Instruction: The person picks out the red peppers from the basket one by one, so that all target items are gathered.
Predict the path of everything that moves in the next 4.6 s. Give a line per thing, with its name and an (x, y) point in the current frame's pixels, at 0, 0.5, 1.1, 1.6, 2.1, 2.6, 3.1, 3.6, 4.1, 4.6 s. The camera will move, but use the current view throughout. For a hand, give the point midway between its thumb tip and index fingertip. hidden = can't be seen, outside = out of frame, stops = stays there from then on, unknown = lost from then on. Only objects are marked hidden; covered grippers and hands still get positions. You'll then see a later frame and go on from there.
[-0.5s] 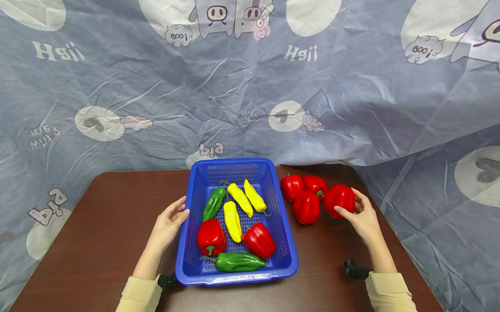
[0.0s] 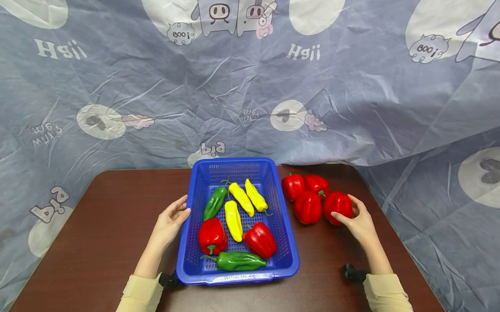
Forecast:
right hand: (348, 204) (345, 205) (342, 208) (345, 205) (348, 188) (323, 180) (292, 188) (264, 212) (255, 226) (253, 235)

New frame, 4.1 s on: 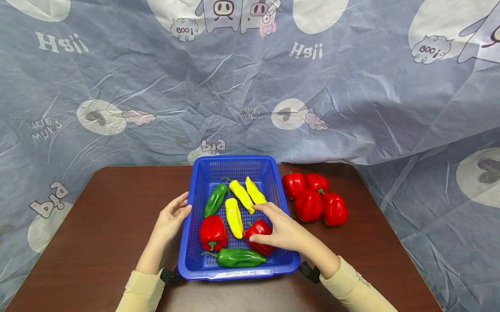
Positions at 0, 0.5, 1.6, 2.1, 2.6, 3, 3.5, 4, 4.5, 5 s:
red bell pepper: (259, 236) (258, 234) (256, 231) (256, 216) (267, 206) (286, 199) (316, 200) (331, 215) (327, 228) (324, 233)
right hand: (256, 223) (254, 232) (258, 229) (261, 216) (275, 203) (297, 195) (329, 198) (344, 215) (340, 227) (334, 231)

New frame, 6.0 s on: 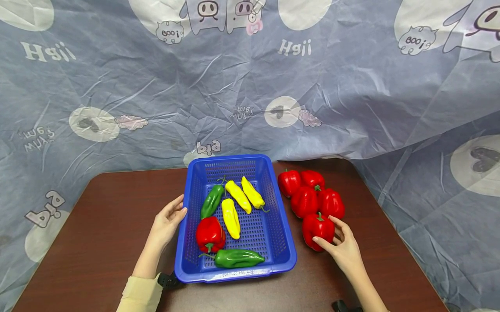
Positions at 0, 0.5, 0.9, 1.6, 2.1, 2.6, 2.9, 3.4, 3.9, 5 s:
right hand: (329, 226) (327, 225) (328, 224) (324, 195) (273, 185) (228, 186) (215, 196) (209, 214) (211, 226) (210, 221)

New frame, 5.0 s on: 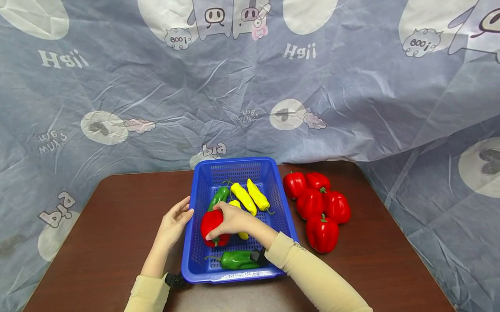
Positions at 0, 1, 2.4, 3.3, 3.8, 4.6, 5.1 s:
red bell pepper: (216, 228) (246, 191) (359, 210) (358, 235) (353, 238) (347, 236) (348, 236)
right hand: (215, 222) (253, 187) (373, 210) (366, 236) (360, 239) (356, 236) (361, 232)

